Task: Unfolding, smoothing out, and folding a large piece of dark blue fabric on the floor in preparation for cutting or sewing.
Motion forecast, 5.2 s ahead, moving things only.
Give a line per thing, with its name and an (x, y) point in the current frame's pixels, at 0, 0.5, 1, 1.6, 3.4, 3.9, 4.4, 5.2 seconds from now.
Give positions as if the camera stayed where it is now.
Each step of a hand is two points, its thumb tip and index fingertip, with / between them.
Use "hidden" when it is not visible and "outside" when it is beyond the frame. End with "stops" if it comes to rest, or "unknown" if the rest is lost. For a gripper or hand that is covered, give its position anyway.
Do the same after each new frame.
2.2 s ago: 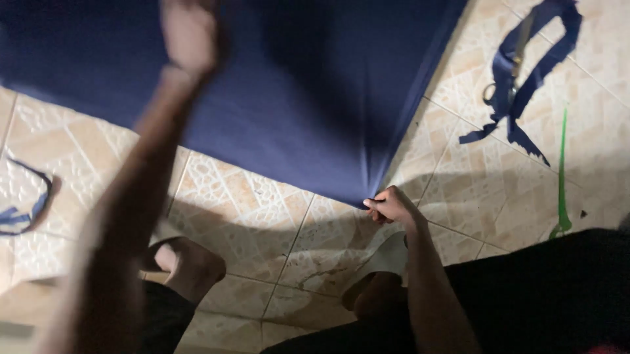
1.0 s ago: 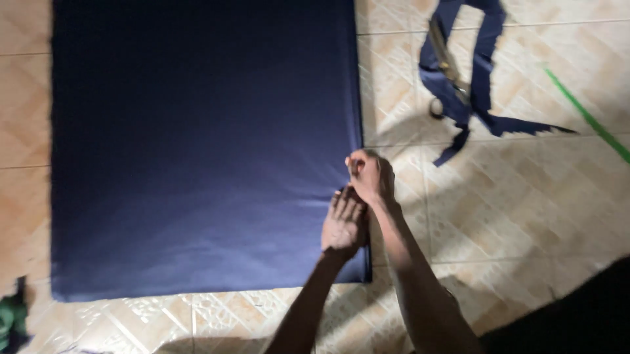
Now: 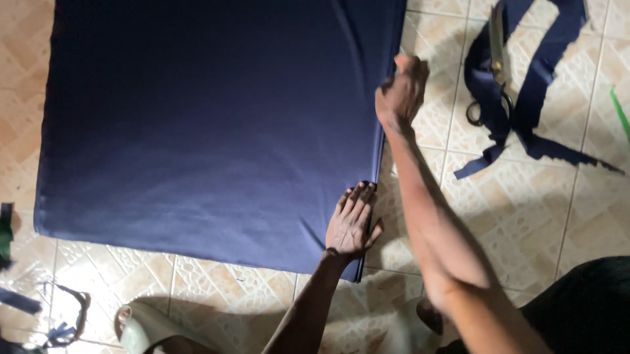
dark blue fabric sheet: (217, 118) (222, 136) (222, 136) (222, 136) (240, 133) (229, 146) (272, 136) (305, 159)
left hand: (381, 222)/(376, 191) (366, 226)/(360, 210) (169, 221)/(139, 224) (156, 224)/(122, 233) (156, 228)/(165, 228) (160, 223)/(169, 230) (203, 201)/(195, 204) (363, 263)/(357, 248)
right hand: (396, 81)/(396, 63) (318, 90)/(309, 73) (212, 252)/(197, 229) (216, 260)/(203, 239) (224, 285)/(208, 270) (226, 275)/(208, 274) (314, 280)/(315, 282) (346, 242)/(345, 241)

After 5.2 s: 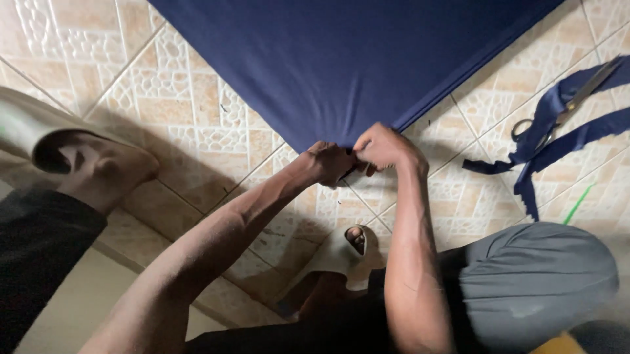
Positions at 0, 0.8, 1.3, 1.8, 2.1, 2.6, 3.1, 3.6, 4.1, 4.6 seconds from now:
left hand: (341, 182)/(344, 167) (355, 146)/(329, 154) (354, 151)/(332, 156) (323, 203)/(312, 192) (210, 246)/(205, 233) unknown
right hand: (356, 157)/(352, 155) (395, 71)/(385, 84) (345, 101)/(345, 117) (348, 213)/(354, 210) (272, 272)/(262, 262) unknown

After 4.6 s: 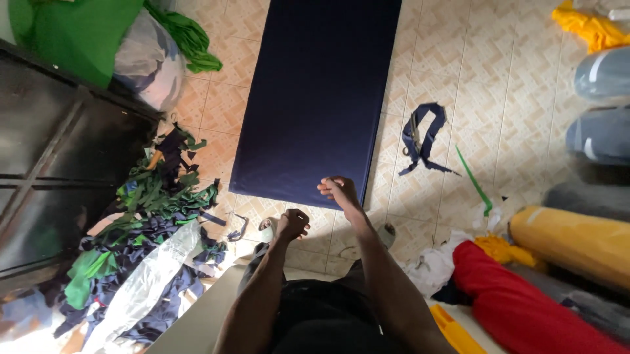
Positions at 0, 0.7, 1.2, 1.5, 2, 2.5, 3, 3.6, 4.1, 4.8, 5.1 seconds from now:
dark blue fabric sheet: hidden (211, 47) (342, 56) (336, 77) (316, 111) (318, 119) (313, 110) (334, 103) (321, 91) (337, 110) (325, 119)
left hand: (307, 220)/(308, 220) (167, 71)/(216, 48) (317, 159)/(319, 151) (280, 177)/(280, 173) (259, 205)/(260, 201) (246, 217)/(223, 215) (231, 185)/(237, 192) (318, 184)/(309, 192) (321, 190)/(312, 197) (289, 189)/(274, 187) (249, 184)/(234, 185)
right hand: (323, 179)/(322, 181) outside (334, 137)/(335, 142) (339, 178)/(348, 175) (351, 206)/(357, 211) (392, 220)/(398, 224) (409, 197)/(411, 204) (355, 191)/(366, 190) (329, 167)/(326, 170) (401, 179)/(398, 178) (415, 195)/(428, 202)

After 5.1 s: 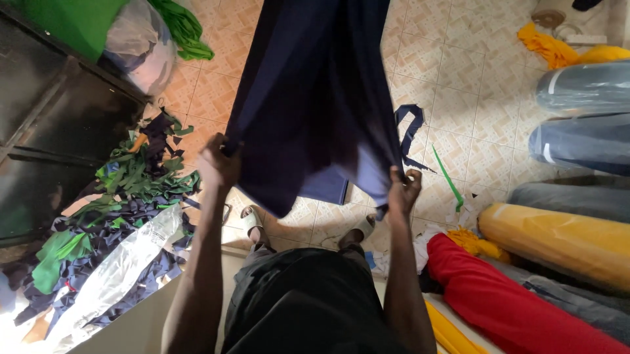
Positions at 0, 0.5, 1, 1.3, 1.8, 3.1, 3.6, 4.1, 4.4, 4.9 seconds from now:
dark blue fabric sheet: (315, 88) (313, 90) (315, 97) (313, 99) (324, 97) (350, 93) (356, 88) (351, 100) (338, 95) (333, 97)
left hand: (242, 145)/(228, 144) (208, 134)/(205, 148) (235, 177)/(226, 182) (241, 178)/(233, 173) (256, 160)/(259, 165) (199, 156)/(185, 172) (284, 149)/(281, 156) (321, 182)/(316, 185) (322, 187)/(317, 192) (298, 174)/(292, 172)
right hand: (393, 166)/(404, 173) (430, 174)/(435, 177) (375, 173)/(378, 170) (360, 190)/(359, 187) (363, 186)/(365, 186) (492, 176)/(496, 179) (398, 177)/(397, 176) (348, 185)/(352, 183) (331, 190)/(336, 188) (349, 190)/(353, 189)

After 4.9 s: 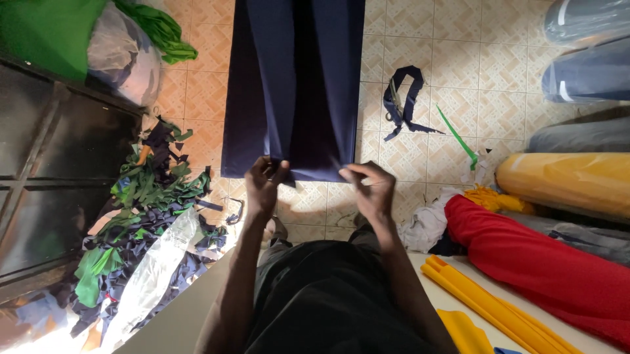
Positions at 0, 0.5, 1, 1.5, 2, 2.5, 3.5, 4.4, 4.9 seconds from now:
dark blue fabric sheet: (307, 74) (312, 71) (321, 77) (318, 79) (314, 79) (321, 78) (322, 62) outside outside
left hand: (287, 161)/(282, 160) (232, 152)/(226, 162) (312, 165)/(306, 170) (325, 166)/(316, 164) (323, 167)/(322, 163) (330, 166)/(320, 161) (322, 162)/(315, 172) unknown
right hand: (340, 169)/(344, 167) (399, 148)/(406, 146) (333, 180)/(337, 177) (330, 178)/(333, 172) (322, 177)/(322, 172) (321, 181)/(319, 181) (326, 177)/(328, 175) (336, 149)/(332, 152) (282, 93)/(277, 96)

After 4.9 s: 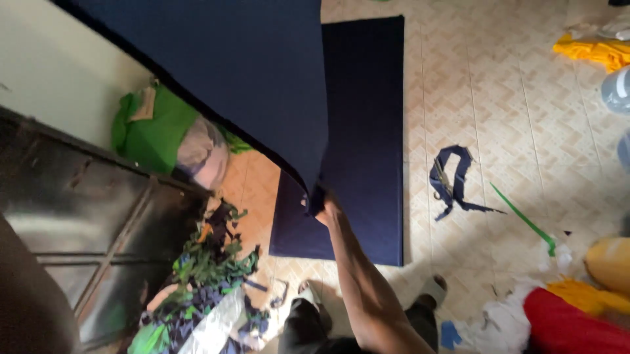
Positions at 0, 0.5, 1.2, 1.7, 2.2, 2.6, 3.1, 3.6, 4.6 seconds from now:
dark blue fabric sheet: (241, 64) (246, 130) (327, 184) (333, 195) (332, 198) (330, 212) (330, 219) (330, 219) (339, 199)
right hand: (320, 182)/(315, 185) (391, 163)/(393, 167) (392, 217)/(395, 219) (395, 237)/(398, 238) (389, 236)/(395, 242) (392, 243)/(395, 243) (392, 254)/(394, 254) (396, 257)/(399, 261) (365, 275)/(367, 272)

